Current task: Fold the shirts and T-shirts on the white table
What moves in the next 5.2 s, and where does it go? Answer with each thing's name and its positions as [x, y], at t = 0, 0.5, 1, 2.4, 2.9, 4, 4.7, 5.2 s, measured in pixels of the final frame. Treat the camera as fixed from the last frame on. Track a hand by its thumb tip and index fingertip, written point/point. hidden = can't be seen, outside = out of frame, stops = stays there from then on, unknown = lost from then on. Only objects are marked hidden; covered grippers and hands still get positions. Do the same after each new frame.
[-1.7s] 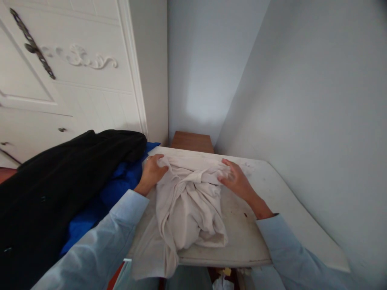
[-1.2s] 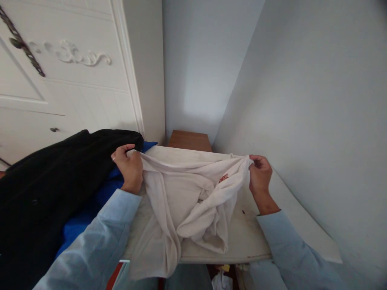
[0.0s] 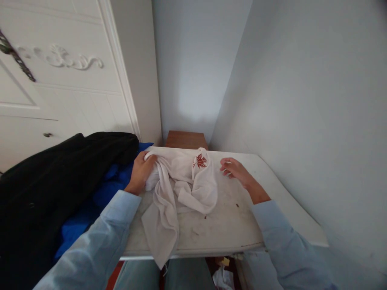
white T-shirt with red leaf logo: [180, 187] [185, 208] [190, 214] [189, 210] [191, 220] [193, 223] [197, 223] [196, 215]
left hand: [156, 156]/[154, 155] [155, 192]/[157, 191] [176, 167]/[173, 159] unknown
right hand: [221, 165]/[222, 163] [228, 158]/[233, 149] [214, 176]/[214, 162] [234, 157]/[232, 154] [238, 153]/[234, 153] [236, 164]/[231, 156] [220, 165]/[219, 165] [231, 159]/[233, 160]

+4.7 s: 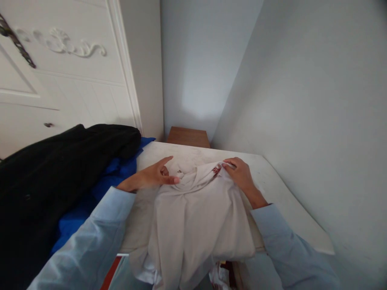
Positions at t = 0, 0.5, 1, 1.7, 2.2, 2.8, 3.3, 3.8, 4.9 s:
white T-shirt with red leaf logo: [198, 223] [197, 214] [198, 214] [196, 212] [195, 211] [196, 214] [197, 213] [197, 213] [196, 210]
left hand: [175, 183]/[175, 161] [173, 168]/[172, 159] [173, 169]/[172, 167] [121, 142]/[122, 147] [179, 170]/[179, 161] [169, 163]/[163, 159] [172, 168]/[167, 161] [176, 173]/[173, 163] [171, 166]/[170, 158]
right hand: [224, 164]/[223, 164] [236, 159]/[237, 160] [235, 166]/[231, 159] [239, 163]/[236, 160] [235, 165]/[232, 159] [240, 175]/[236, 169] [271, 160]/[270, 159] [234, 162]/[233, 155] [228, 164]/[229, 159]

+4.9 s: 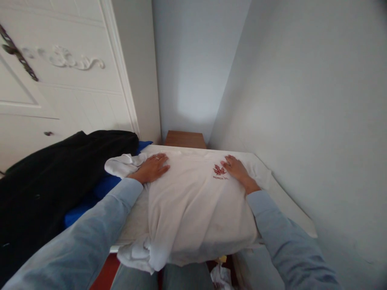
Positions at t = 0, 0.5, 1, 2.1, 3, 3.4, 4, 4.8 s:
white T-shirt with red leaf logo: [193, 207] [197, 205] [190, 207] [197, 215] [194, 232] [201, 248] [193, 236] [186, 230]
left hand: [168, 166]/[167, 159] [165, 162]/[166, 158] [163, 200]/[167, 184] [140, 272]/[141, 263] outside outside [138, 277]/[150, 268] [124, 285]/[133, 273]
right hand: [222, 162]/[223, 158] [225, 162]/[224, 156] [214, 220]/[205, 198] [228, 266]/[228, 254] [240, 279]/[236, 280] [271, 289]/outside [171, 222]/[170, 212] [151, 187]/[148, 174]

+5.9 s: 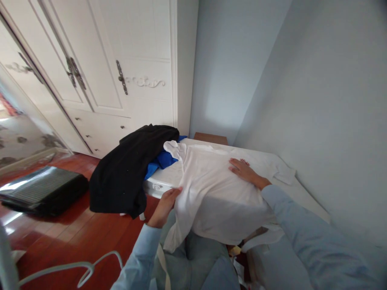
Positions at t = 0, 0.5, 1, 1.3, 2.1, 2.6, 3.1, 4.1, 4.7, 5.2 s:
left hand: [182, 187]/[183, 193] [163, 191]/[150, 184] [203, 164]/[199, 159] [199, 159]/[196, 154] [193, 154]/[190, 151] [204, 153]/[202, 148] [208, 150]/[204, 144] [207, 148]/[204, 142] [206, 148]/[204, 142] [191, 141]/[191, 141]
right hand: [230, 168]/[227, 162] [231, 168]/[229, 163] [262, 179]/[259, 174] [281, 221]/[282, 223] [297, 228]/[294, 225] [246, 162]/[245, 159] [246, 157]/[245, 152] [284, 153]/[280, 153] [263, 159]/[263, 156] [262, 157]/[261, 154]

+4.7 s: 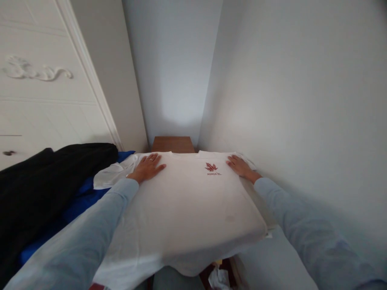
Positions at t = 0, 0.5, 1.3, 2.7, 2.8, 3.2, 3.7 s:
white T-shirt with red leaf logo: [184, 209] [189, 211] [186, 208] [187, 214] [188, 216] [186, 217] [188, 209]
left hand: [164, 165]/[161, 156] [136, 163]/[139, 161] [88, 141]/[79, 145] [102, 167]/[101, 167] [96, 172]/[92, 172] [97, 159]/[85, 165] unknown
right hand: [228, 162]/[227, 158] [227, 160]/[225, 155] [205, 164]/[204, 163] [206, 166]/[204, 164] [205, 166]/[203, 164] [200, 168]/[199, 161] [205, 169]/[206, 167]

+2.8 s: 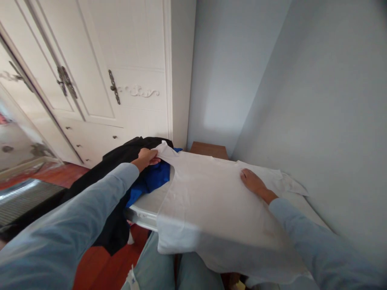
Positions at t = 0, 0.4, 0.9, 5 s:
white T-shirt with red leaf logo: [219, 213] [217, 212] [218, 209] [212, 208]
left hand: [161, 156]/[158, 156] [164, 147]/[156, 150] unknown

